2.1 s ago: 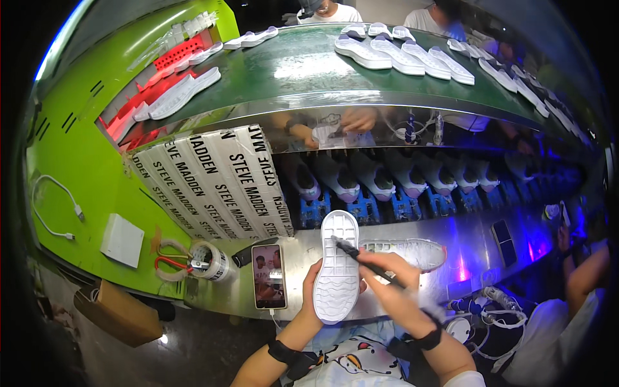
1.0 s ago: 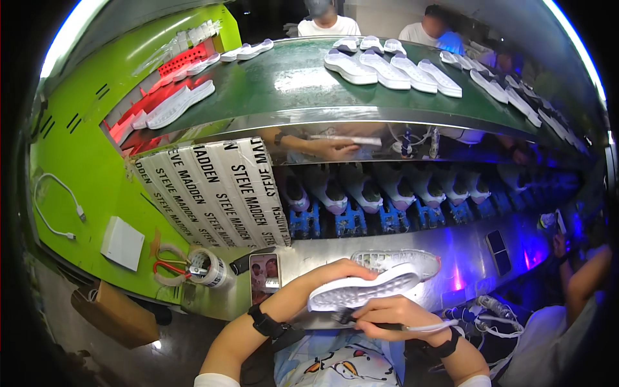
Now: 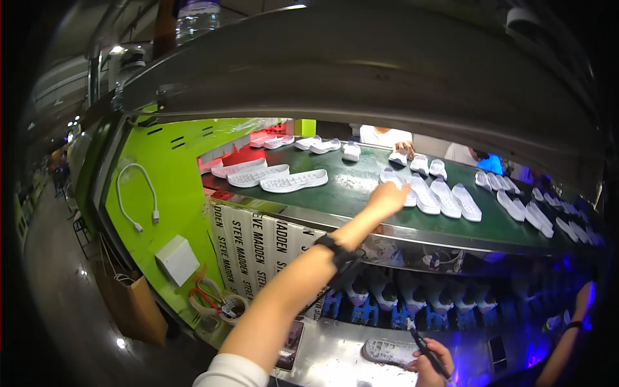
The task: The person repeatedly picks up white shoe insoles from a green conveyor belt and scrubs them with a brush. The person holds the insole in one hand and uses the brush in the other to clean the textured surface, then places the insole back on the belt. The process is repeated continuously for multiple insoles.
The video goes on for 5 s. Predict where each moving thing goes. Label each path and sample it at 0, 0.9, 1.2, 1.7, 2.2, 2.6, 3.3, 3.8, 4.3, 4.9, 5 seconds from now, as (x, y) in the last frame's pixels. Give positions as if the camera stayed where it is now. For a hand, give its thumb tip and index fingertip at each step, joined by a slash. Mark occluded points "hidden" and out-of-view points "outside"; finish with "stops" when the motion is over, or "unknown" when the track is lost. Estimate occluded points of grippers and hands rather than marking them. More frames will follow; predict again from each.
black brush with tube: (427, 352) (379, 349) (376, 343) (378, 355) (403, 344) (399, 345) (402, 353) (421, 353) (453, 340) (447, 352) (439, 352)
white shoe insole: (397, 186) (347, 346) (349, 346) (372, 350) (369, 344) (364, 338) (382, 348) (376, 355) (299, 187) stops
white shoe insole: (424, 193) (424, 193) (424, 193) (424, 193) (424, 193) (424, 193) (424, 193) (424, 193) (424, 193) (389, 259) (382, 276)
left hand: (409, 191)/(399, 202) (336, 339)/(349, 336) (338, 337)/(352, 336) (369, 331)/(378, 337) (369, 327)/(387, 331) (368, 327)/(387, 325) (384, 330)/(393, 331) (400, 331)/(400, 337) (399, 209)/(409, 206) (382, 244)/(381, 231) (375, 265)/(380, 255)
right hand: (424, 357)/(428, 345) (371, 350)/(370, 345) (365, 349)/(366, 341) (373, 360)/(368, 353) (401, 348)/(400, 340) (389, 346)/(390, 340) (396, 352)/(393, 351) (420, 349)/(415, 351) (472, 337)/(457, 341) (432, 357)/(431, 349) (423, 359)/(423, 351)

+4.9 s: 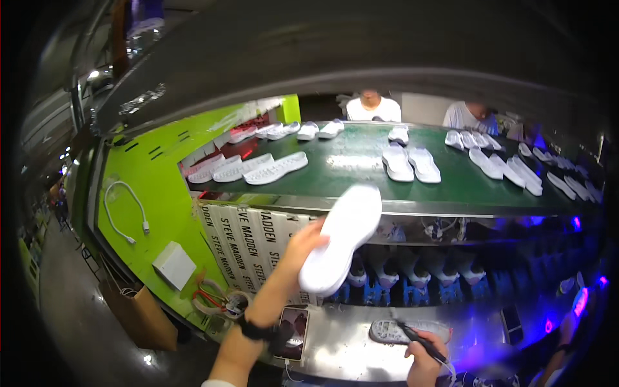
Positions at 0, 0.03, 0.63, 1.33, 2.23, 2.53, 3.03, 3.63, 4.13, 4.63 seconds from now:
black brush with tube: (421, 342) (411, 343) (333, 355) (361, 353) (363, 327) (364, 337) (377, 338) (419, 328) (415, 334) (367, 336)
white shoe insole: (340, 240) (335, 261) (329, 324) (336, 351) (346, 308) (360, 325) (364, 330) (262, 180) stops
white shoe insole: (397, 163) (397, 163) (397, 163) (397, 163) (397, 163) (397, 163) (397, 163) (397, 163) (323, 172) (346, 335)
left hand: (320, 229)/(321, 212) (315, 254)/(324, 240) (314, 318)/(333, 315) (346, 320)/(350, 338) (335, 302)/(363, 304) (348, 310)/(364, 315) (364, 311)/(371, 317) (327, 183)/(343, 178) (313, 175)/(307, 171) (327, 326)/(348, 327)
right hand: (403, 349)/(402, 340) (393, 353)/(392, 343) (332, 354)/(329, 346) (361, 356)/(353, 351) (356, 329)/(350, 331) (360, 335)/(358, 336) (376, 339)/(373, 338) (419, 332)/(418, 325) (411, 339)/(412, 326) (357, 341)/(356, 333)

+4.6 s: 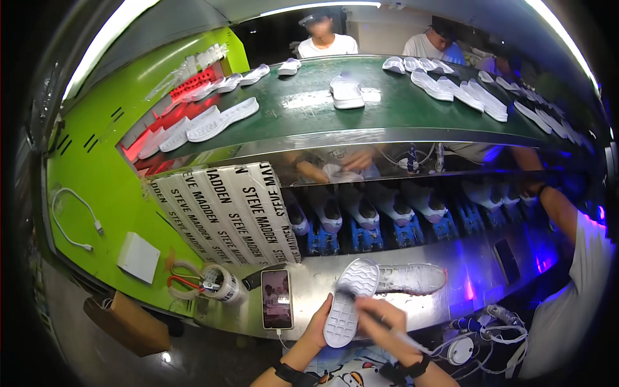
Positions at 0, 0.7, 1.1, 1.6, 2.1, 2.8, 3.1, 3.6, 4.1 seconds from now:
black brush with tube: (372, 313) (360, 327) (395, 305) (372, 299) (372, 304) (428, 294) (448, 320) (435, 339) (384, 329)
white shoe insole: (350, 302) (366, 300) (356, 297) (344, 278) (356, 271) (367, 285) (286, 157) (213, 124) (213, 124)
white shoe insole: (346, 91) (346, 91) (346, 91) (346, 91) (346, 91) (346, 91) (346, 91) (303, 90) (325, 283)
left hand: (324, 296)/(350, 295) (358, 281)/(368, 290) (342, 266)/(360, 277) (335, 273)/(360, 263) (340, 261)/(373, 265) (369, 271)/(379, 273) (268, 163)/(305, 159) (283, 90)/(273, 89) (301, 289)/(333, 279)
right hand: (359, 322)/(358, 310) (357, 332)/(347, 326) (386, 315)/(380, 306) (362, 302)/(360, 290) (366, 308)/(358, 311) (423, 290)/(415, 296) (459, 314)/(434, 318) (426, 354)/(428, 332) (388, 330)/(384, 318)

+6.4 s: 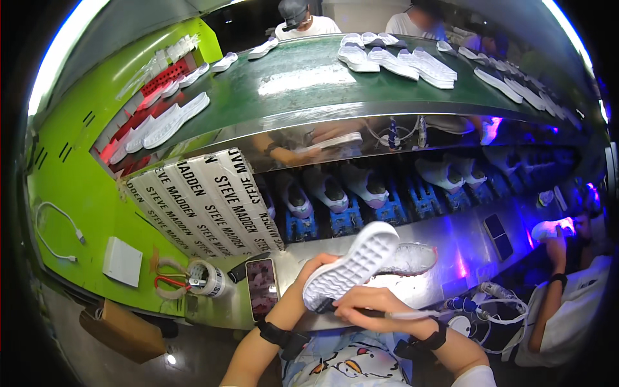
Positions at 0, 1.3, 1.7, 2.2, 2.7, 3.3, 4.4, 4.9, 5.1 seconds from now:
black brush with tube: (356, 311) (474, 329) (493, 329) (480, 302) (460, 259) (362, 312) (448, 280) (453, 279) (450, 293)
white shoe insole: (350, 267) (221, 108) (207, 103) stops
white shoe insole: (358, 59) (358, 59) (343, 23) (355, 23) (318, 89) (354, 284) (386, 283) (396, 252) (402, 247)
left hand: (333, 258)/(359, 265) (173, 106)/(209, 79) (373, 48)/(368, 38) (356, 45)/(362, 24) (310, 82)/(302, 68) (333, 281)/(354, 275) (381, 245)/(406, 260) (391, 249)/(413, 233) (401, 240)/(426, 230)
right hand: (349, 308)/(342, 310) (513, 326)/(470, 323) (478, 338)/(489, 319) (480, 311)/(474, 294) (466, 263)/(461, 253) (361, 317)/(359, 309) (444, 293)/(438, 285) (436, 287)/(432, 276) (446, 292)/(440, 288)

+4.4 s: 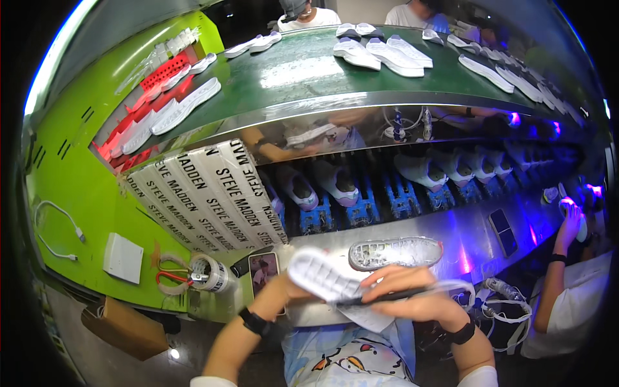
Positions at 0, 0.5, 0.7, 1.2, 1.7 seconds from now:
black brush with tube: (382, 297) (396, 295) (390, 310) (419, 304) (438, 300)
white shoe insole: (339, 288) (357, 254) (367, 248) (399, 259) (391, 276)
left hand: (326, 249)/(354, 266) (336, 254)/(364, 238) (345, 244)/(380, 234) (380, 251)/(404, 255) (394, 262)/(395, 267)
right hand: (376, 311)/(367, 300) (373, 301)/(368, 289) (384, 309)/(377, 303) (407, 309)/(401, 306) (427, 304)/(422, 302)

